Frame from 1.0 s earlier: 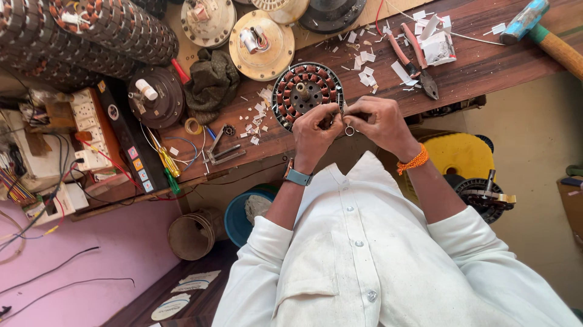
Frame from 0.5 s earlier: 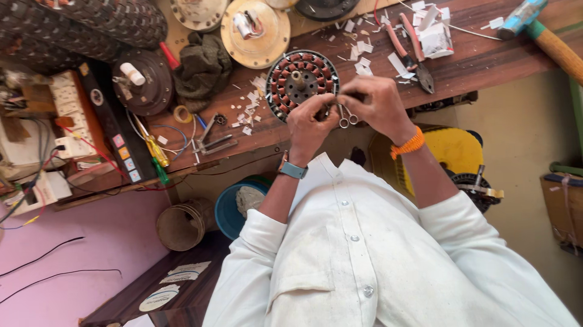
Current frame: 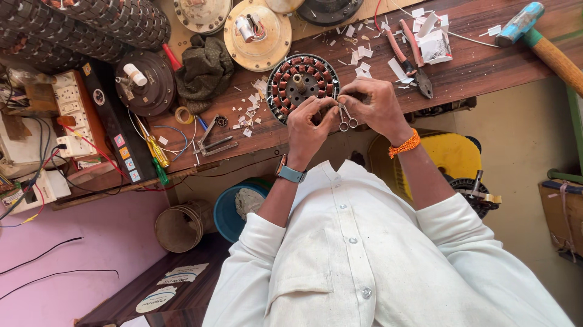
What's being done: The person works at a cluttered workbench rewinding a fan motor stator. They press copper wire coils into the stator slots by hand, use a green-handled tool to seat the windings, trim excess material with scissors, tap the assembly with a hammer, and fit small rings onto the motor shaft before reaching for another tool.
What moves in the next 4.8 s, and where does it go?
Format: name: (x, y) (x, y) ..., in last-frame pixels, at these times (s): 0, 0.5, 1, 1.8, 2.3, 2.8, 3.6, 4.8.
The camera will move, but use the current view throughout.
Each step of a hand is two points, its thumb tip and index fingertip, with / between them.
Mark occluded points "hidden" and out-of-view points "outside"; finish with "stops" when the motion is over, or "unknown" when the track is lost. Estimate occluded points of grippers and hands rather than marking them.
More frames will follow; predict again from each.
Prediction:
small thin metal blade: (340, 101) (338, 101) (340, 98) hidden hidden hidden hidden (406, 84)
left hand: (336, 107)/(334, 100) (334, 109)/(333, 100) (334, 105)/(333, 97) (336, 96)/(335, 96) (336, 102)/(333, 98) (335, 105)/(333, 101) (337, 108)/(336, 103) (339, 88)/(340, 87)
right hand: (340, 99)/(342, 92) (336, 99)/(338, 93) (337, 97)/(340, 89) (340, 105)/(334, 93) (342, 103)/(345, 95) (346, 103)/(350, 97) (347, 104)/(352, 96) (399, 84)/(392, 93)

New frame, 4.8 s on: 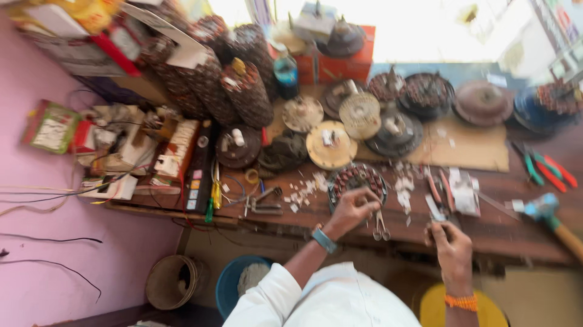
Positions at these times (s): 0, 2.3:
left hand: (381, 200)/(381, 200) outside
right hand: (432, 218)/(424, 224) (434, 197)/(429, 203)

